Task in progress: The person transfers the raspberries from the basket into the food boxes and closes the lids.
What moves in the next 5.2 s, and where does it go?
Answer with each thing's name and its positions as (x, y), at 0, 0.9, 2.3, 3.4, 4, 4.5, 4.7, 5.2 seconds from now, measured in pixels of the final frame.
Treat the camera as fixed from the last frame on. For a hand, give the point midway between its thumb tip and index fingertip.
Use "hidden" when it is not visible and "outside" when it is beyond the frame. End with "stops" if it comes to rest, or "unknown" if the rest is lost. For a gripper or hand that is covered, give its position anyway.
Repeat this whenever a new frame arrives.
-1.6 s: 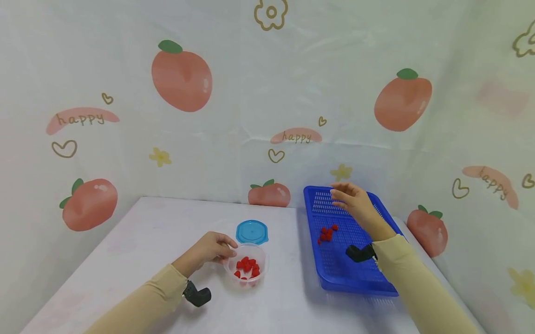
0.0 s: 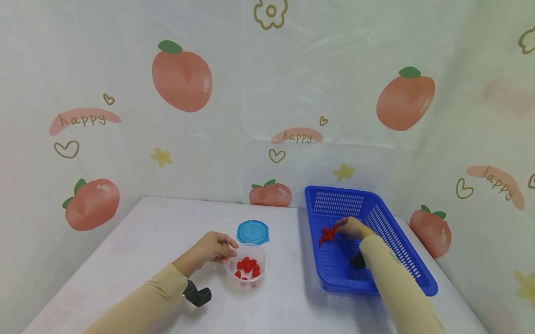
red raspberry: (336, 227) (340, 222) (322, 196) (263, 252) (260, 259) stops
right hand: (336, 232) (339, 226) (322, 198) (258, 255) (255, 262) stops

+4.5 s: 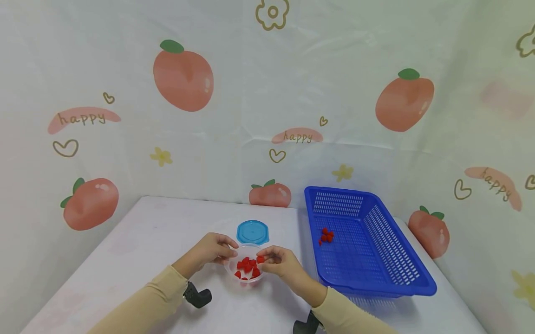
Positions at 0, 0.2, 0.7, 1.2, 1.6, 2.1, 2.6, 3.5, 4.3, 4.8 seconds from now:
right hand: (255, 263) (254, 263) (254, 265) (255, 264) (255, 264) (255, 261) (290, 223) (334, 221) (332, 238) (333, 238)

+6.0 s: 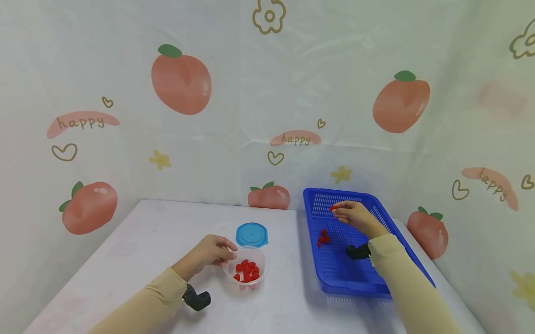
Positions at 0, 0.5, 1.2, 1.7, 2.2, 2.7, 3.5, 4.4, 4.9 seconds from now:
red raspberry: (334, 210) (329, 200) (299, 219) (275, 242) (262, 258) (260, 263) hidden hidden hidden
right hand: (332, 211) (327, 202) (296, 224) (271, 246) (258, 262) (257, 267) (255, 268) (257, 265) (268, 248)

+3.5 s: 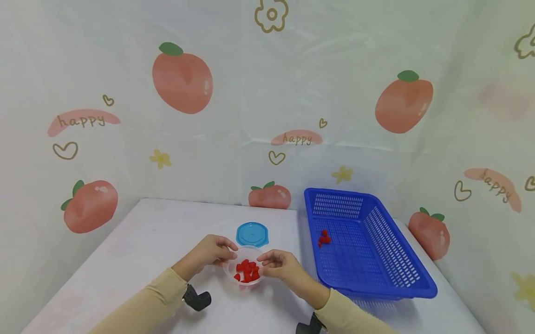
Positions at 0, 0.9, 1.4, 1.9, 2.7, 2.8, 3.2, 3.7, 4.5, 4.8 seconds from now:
right hand: (256, 268) (258, 265) (269, 249) (320, 195) (334, 213) (334, 218) (331, 233) (327, 242) stops

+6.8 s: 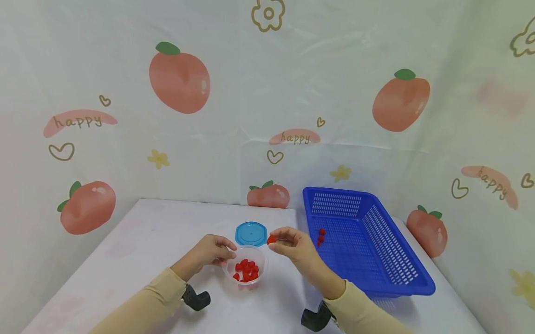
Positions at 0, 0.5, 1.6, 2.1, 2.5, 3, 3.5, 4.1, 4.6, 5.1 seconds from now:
red raspberry: (272, 239) (261, 258) hidden hidden hidden hidden hidden hidden hidden hidden
right hand: (267, 242) (256, 261) (255, 262) (256, 263) (257, 261) (290, 226) (324, 193) (322, 219) (322, 238) (321, 242)

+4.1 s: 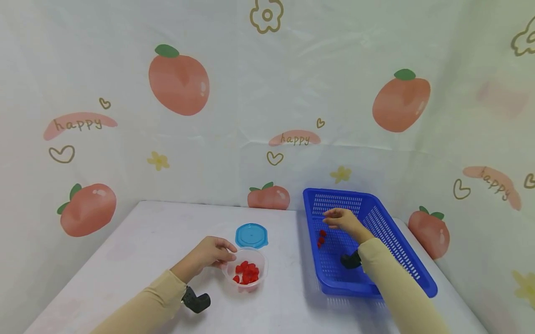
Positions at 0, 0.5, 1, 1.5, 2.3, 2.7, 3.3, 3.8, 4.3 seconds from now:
red raspberry: (322, 240) (322, 240) (321, 240) (322, 239) (327, 211) (322, 200) (280, 236) (259, 257) (256, 261)
right hand: (322, 220) (322, 240) (321, 244) (323, 244) (323, 209) (319, 203) (275, 237) (254, 260) (250, 264)

